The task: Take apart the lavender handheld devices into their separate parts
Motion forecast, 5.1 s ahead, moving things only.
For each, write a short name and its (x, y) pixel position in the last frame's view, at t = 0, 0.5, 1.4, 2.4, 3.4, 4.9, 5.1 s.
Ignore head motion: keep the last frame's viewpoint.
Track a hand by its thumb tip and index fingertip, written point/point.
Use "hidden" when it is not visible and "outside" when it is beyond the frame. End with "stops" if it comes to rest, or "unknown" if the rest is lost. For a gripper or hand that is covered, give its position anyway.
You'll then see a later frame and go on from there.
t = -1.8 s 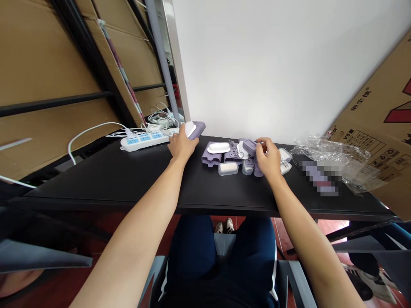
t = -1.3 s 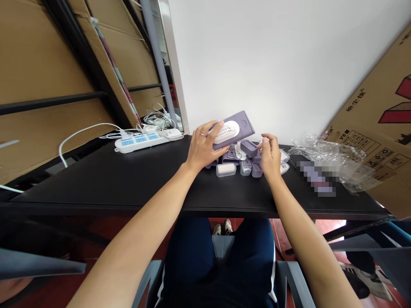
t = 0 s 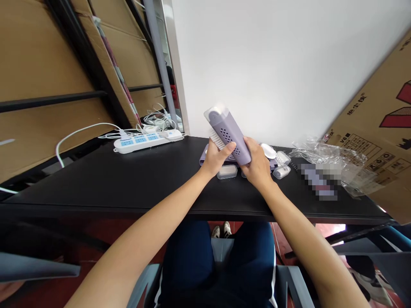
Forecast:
lavender device body with white brush: (228, 135) (239, 142) (237, 143) (229, 134) (183, 121) (214, 128) (215, 129)
clear plastic cap: (215, 111) (252, 140) (252, 146) (279, 140) (221, 160) stops
small white roller: (217, 110) (253, 140) (254, 146) (245, 133) (177, 102) (241, 134) (242, 135)
left hand: (234, 144)/(228, 123) (238, 153)/(235, 129) (231, 150)/(239, 134) (224, 144)/(229, 123) (195, 124)/(179, 110) (224, 137)/(223, 123) (224, 136)/(223, 124)
right hand: (240, 159)/(242, 138) (260, 152)/(256, 137) (244, 151)/(256, 130) (268, 149)/(273, 125) (225, 157)/(224, 146) (239, 130)/(231, 132) (240, 130)/(233, 133)

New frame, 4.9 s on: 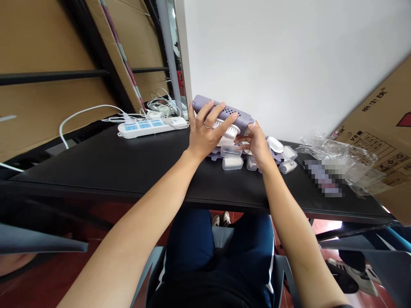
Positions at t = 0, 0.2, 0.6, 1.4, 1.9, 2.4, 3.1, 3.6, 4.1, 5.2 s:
lavender device body with white brush: (222, 116) (224, 118) (223, 117) (202, 103) (199, 103) (197, 102) (197, 102) (193, 100) (209, 106) (215, 121)
clear plastic cap: (231, 151) (231, 151) (231, 151) (228, 151) (226, 152) (208, 166) (209, 162) stops
small white roller: (252, 124) (252, 125) (252, 123) (204, 163) (209, 163) stops
lavender end piece with spring: hidden hidden hidden hidden hidden hidden hidden hidden (227, 130) (235, 139)
left hand: (232, 126)/(231, 111) (232, 126)/(232, 112) (230, 127)/(231, 111) (208, 119)/(191, 93) (206, 119)/(190, 94) (206, 118)/(187, 93) (204, 119)/(184, 92) (205, 114)/(180, 91) (222, 112)/(195, 87) (215, 107)/(206, 110)
right hand: (250, 120)/(239, 122) (250, 119)/(241, 124) (254, 118)/(241, 122) (202, 169)/(206, 160) (226, 154)/(224, 143) (207, 170)/(204, 161) (210, 163)/(209, 157) (228, 142)/(225, 140) (225, 142)/(232, 126) (227, 142)/(233, 133)

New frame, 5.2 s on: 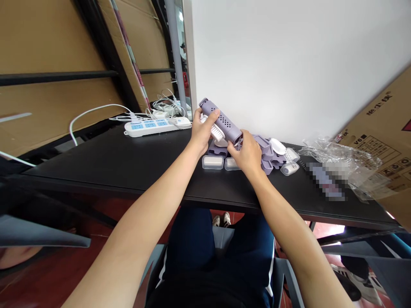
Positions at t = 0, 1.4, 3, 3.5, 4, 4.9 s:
lavender device body with white brush: (219, 121) (218, 120) (215, 119) (215, 121) (213, 122) (208, 123)
lavender end piece with spring: (238, 139) (237, 139) (233, 136) (235, 138) (234, 137) (226, 139)
left hand: (219, 108)/(210, 110) (218, 107)/(209, 111) (213, 105)/(206, 110) (196, 98)/(210, 109) (195, 100)/(208, 110) (189, 100)/(205, 110)
right hand: (230, 142)/(236, 134) (229, 143)/(237, 134) (229, 144)/(235, 135) (232, 143)/(234, 132) (231, 144)/(232, 131) (228, 147)/(226, 130)

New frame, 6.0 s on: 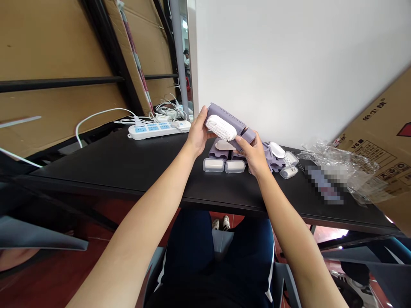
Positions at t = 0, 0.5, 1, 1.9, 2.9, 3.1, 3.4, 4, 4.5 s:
lavender device body with white brush: (224, 123) (225, 128) (226, 128) (214, 124) (218, 126) (216, 124) (211, 123) stops
left hand: (204, 104)/(213, 114) (209, 110)/(210, 121) (214, 111)/(218, 112) (198, 104)/(200, 116) (203, 104)/(204, 119) (198, 103)/(201, 118) (192, 103)/(197, 117) stops
right hand: (237, 136)/(242, 131) (238, 136)/(244, 131) (238, 135)/(242, 133) (233, 138)/(238, 139) (244, 130)/(245, 137) (247, 129)/(248, 137) (253, 128)/(254, 135) (252, 128)/(253, 135) (249, 130)/(251, 136)

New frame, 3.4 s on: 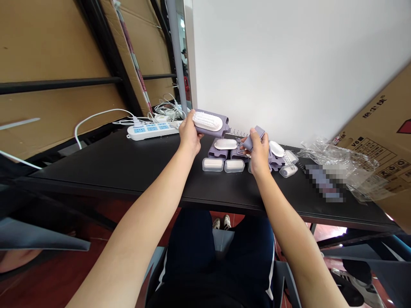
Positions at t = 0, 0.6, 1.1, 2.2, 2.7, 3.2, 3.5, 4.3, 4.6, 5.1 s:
lavender device body with white brush: (210, 122) (209, 122) (210, 122) (218, 124) (225, 125) (223, 130) (221, 132) stops
lavender end piece with spring: (254, 137) (254, 137) (251, 139) (259, 137) (256, 138) (255, 138) (261, 137) (270, 136) (266, 136) (255, 139)
left hand: (189, 103)/(195, 116) (190, 103)/(196, 116) (191, 103)/(196, 117) (202, 107)/(208, 116) (209, 113)/(216, 119) (214, 116)/(222, 122) (212, 117)/(219, 123) (209, 115)/(218, 122) (209, 114)/(215, 123) (210, 115)/(214, 122)
right hand: (252, 127)/(253, 134) (251, 127)/(252, 134) (247, 129)/(249, 135) (258, 127)/(259, 133) (254, 127)/(255, 132) (253, 127)/(254, 132) (259, 127)/(263, 129) (270, 126)/(274, 130) (264, 127)/(268, 128) (246, 135)/(257, 127)

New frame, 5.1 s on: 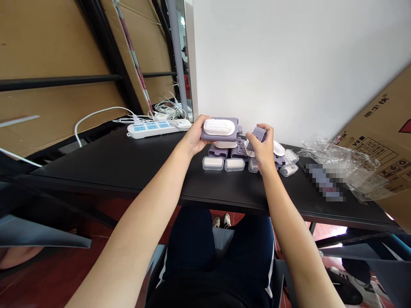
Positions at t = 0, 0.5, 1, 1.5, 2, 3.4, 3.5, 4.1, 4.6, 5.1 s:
lavender end piece with spring: (256, 138) (250, 140) (249, 142) (256, 140) (247, 144) (261, 146) (263, 146) (263, 147) (256, 147) (257, 142)
right hand: (247, 134)/(258, 126) (238, 142)/(248, 121) (242, 141)/(240, 136) (252, 139)/(251, 134) (240, 143)/(240, 140) (258, 131)/(265, 126) (259, 132)/(266, 126) (261, 129)/(264, 128) (245, 136)/(247, 137) (246, 137)/(248, 137)

